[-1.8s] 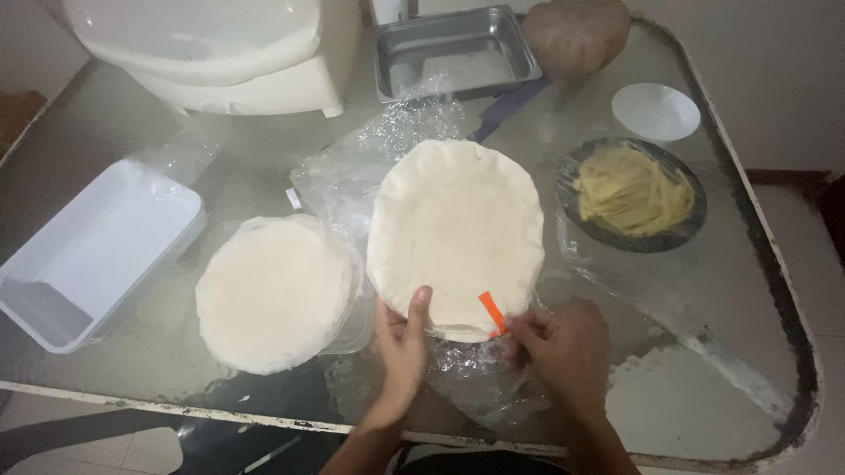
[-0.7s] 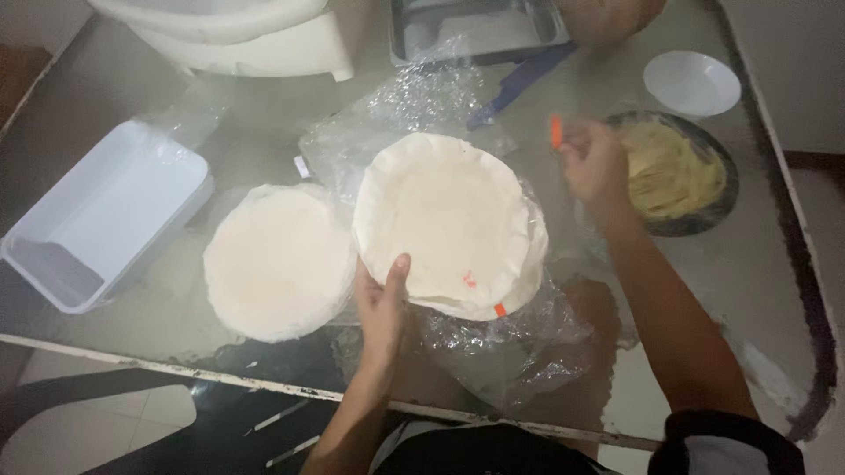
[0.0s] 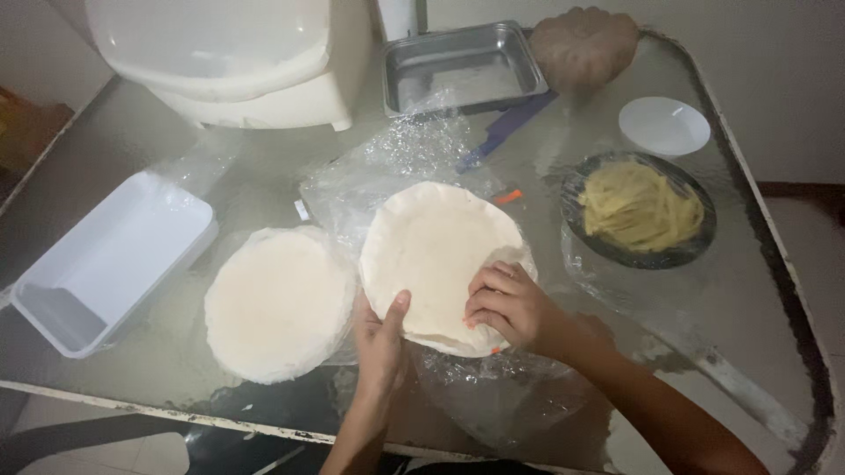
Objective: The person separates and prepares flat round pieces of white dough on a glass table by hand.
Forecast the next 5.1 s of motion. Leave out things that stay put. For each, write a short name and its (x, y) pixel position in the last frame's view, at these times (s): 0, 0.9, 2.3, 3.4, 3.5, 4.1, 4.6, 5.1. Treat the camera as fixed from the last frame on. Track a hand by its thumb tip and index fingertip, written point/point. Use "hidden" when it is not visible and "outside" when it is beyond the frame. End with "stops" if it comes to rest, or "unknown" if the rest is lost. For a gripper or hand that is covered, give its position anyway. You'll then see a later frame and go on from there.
stack of round white dough wrappers: (442, 267) (456, 278) (469, 280) (458, 294) (457, 294) (461, 290) (461, 286) (458, 313)
left hand: (404, 296)/(388, 268) (392, 289)/(390, 258) (464, 351)/(444, 293) (471, 347)/(433, 278) (474, 346)/(435, 277) (456, 333)/(421, 281) (456, 325)/(426, 278) (452, 315)/(433, 281)
right hand: (472, 322)/(474, 319) (525, 226)/(524, 207) (466, 344)/(474, 345) (473, 335)/(477, 331) (473, 332)/(477, 329) (458, 362)/(459, 317) (446, 313)/(456, 304) (470, 288)/(465, 299)

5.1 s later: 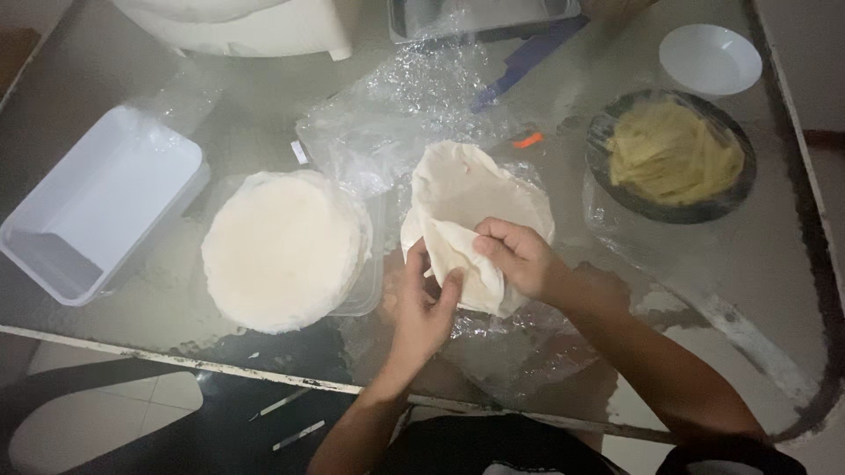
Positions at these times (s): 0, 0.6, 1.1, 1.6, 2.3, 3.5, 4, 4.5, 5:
stack of round white dough wrappers: (465, 270) (466, 262) (458, 256) (458, 263) (469, 255) (469, 280) (480, 264) (494, 261) (477, 258)
thin round white dough wrapper: (479, 222) (481, 220) (484, 223) (485, 228) (482, 239) (533, 228) (600, 196) (646, 194) (767, 123)
left hand: (459, 272)/(439, 236) (467, 270)/(444, 232) (464, 276)/(449, 246) (460, 269)/(462, 268) (433, 267)/(436, 255) (445, 275)/(451, 268) (438, 275)/(445, 260) (441, 271)/(446, 263) (424, 261)/(411, 278)
right hand: (479, 244)/(473, 255) (466, 271)/(466, 255) (463, 261)/(476, 257) (494, 243)/(486, 246) (450, 300)/(463, 257) (565, 206)/(560, 206) (661, 160)/(654, 158) (719, 158)/(718, 154) outside

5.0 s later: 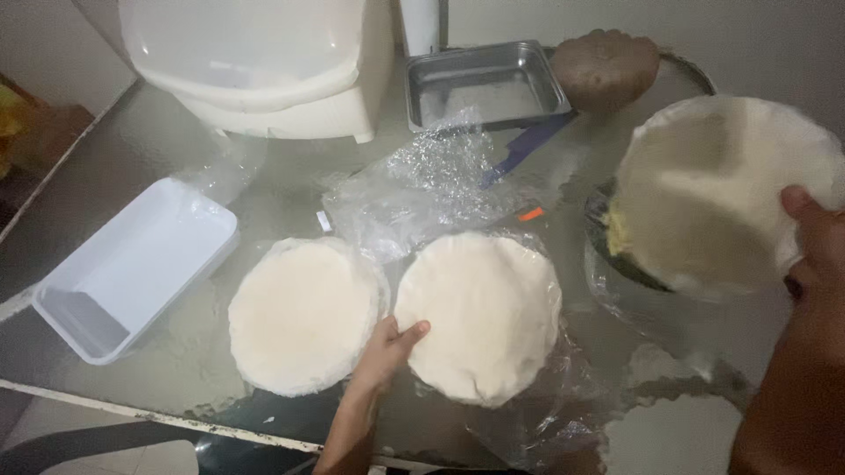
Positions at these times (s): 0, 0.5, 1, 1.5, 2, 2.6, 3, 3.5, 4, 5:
thin round white dough wrapper: (726, 195) (555, 225) (492, 276) (489, 283) (484, 284) (480, 288) (482, 291) (480, 299) (473, 303) (483, 307)
left hand: (428, 321)/(415, 337) (448, 302)/(416, 271) (442, 309)/(436, 285) (465, 338)/(441, 292) (450, 331)/(446, 319) (445, 329)/(450, 325) (445, 324)/(453, 320) (446, 329)/(447, 324) (433, 311)/(440, 314) (454, 321)/(429, 282)
right hand: (799, 184)/(798, 191) (610, 241)/(613, 230) (465, 338)/(473, 327) (469, 333)/(469, 335) (466, 325)/(462, 334) (458, 338)/(463, 335) (465, 341)/(467, 336) (462, 312)/(471, 304) (453, 337)/(456, 321) (509, 319)/(502, 316)

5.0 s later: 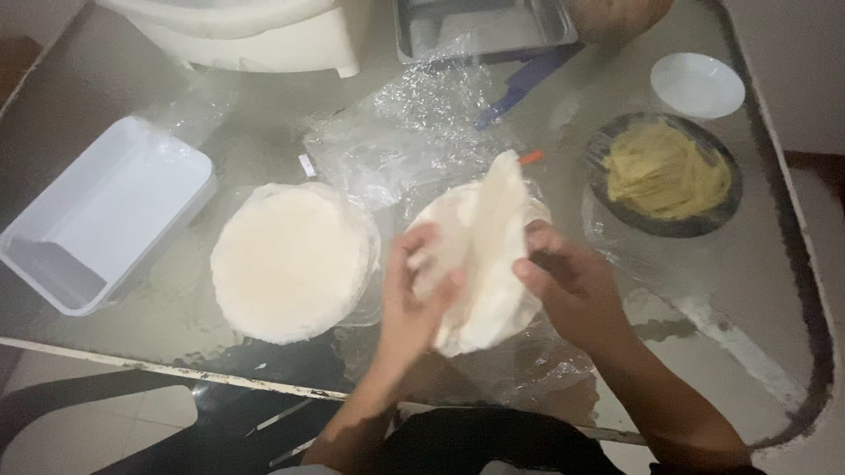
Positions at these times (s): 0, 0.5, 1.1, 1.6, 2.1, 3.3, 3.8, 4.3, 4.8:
thin round white dough wrapper: (491, 257) (485, 262) (498, 255) (492, 257) (490, 252) (476, 254) (460, 256) (475, 264) (470, 265)
left hand: (459, 271)/(433, 229) (506, 302)/(477, 250) (488, 280)/(485, 264) (490, 291)/(485, 256) (475, 274)/(474, 269) (463, 273)/(464, 263) (463, 269)/(459, 274) (456, 271)/(458, 270) (455, 269)/(452, 265)
right hand: (519, 270)/(511, 266) (515, 271)/(510, 275) (502, 281)/(500, 282) (497, 277)/(497, 281) (489, 272)/(490, 276) (513, 289)/(512, 283) (473, 284)/(475, 252) (491, 263)/(486, 261) (483, 263)/(475, 267)

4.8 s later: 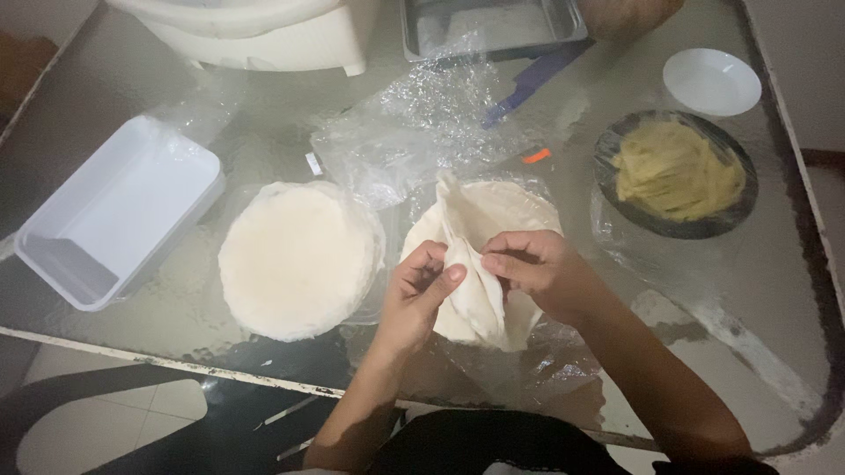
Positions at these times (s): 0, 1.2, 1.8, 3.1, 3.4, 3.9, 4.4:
left hand: (460, 270)/(457, 266) (455, 270)/(444, 266) (459, 287)/(440, 253) (437, 267)/(434, 248) (453, 275)/(443, 252) (440, 262)/(439, 246) (455, 277)/(451, 255)
right hand: (488, 264)/(480, 268) (467, 287)/(471, 286) (467, 273)/(465, 283) (450, 280)/(460, 273) (444, 270)/(459, 276) (482, 253)/(498, 272) (459, 263)/(468, 266)

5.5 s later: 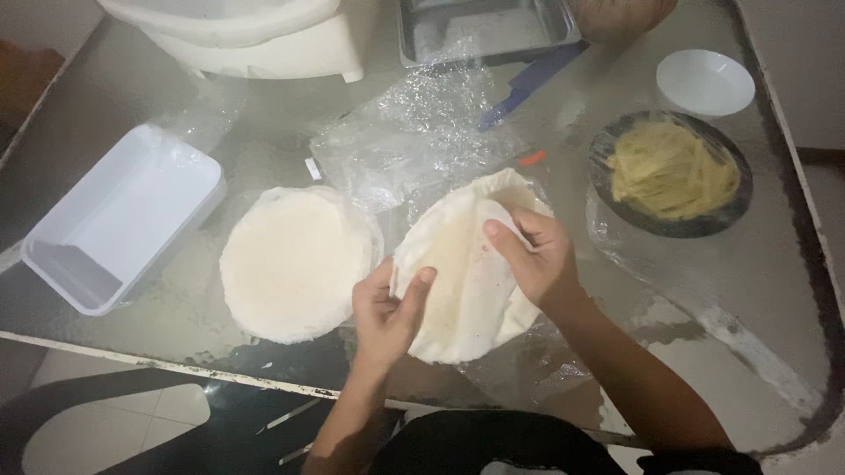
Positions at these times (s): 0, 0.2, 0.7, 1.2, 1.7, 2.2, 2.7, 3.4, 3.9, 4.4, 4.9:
thin round white dough wrapper: (469, 267) (473, 262) (474, 270) (471, 268) (476, 270) (469, 262) (452, 226) (502, 262) (524, 275) (518, 279) (508, 286)
left hand: (430, 272)/(432, 260) (434, 270)/(428, 247) (452, 263)/(449, 246) (428, 267)/(434, 253) (453, 262)/(447, 235) (427, 250)/(432, 237) (378, 257)/(372, 224) (503, 296)/(503, 283) (543, 297)/(528, 250) (495, 256)/(494, 250) (526, 264)/(518, 252)
right hand: (494, 229)/(482, 228) (483, 243)/(489, 253) (465, 242)/(469, 234) (481, 244)/(474, 235) (464, 244)/(472, 243) (509, 227)/(502, 233) (536, 249)/(573, 210) (538, 289)/(543, 288) (557, 294)/(557, 290) (569, 296)/(558, 286) (558, 305)/(567, 278)

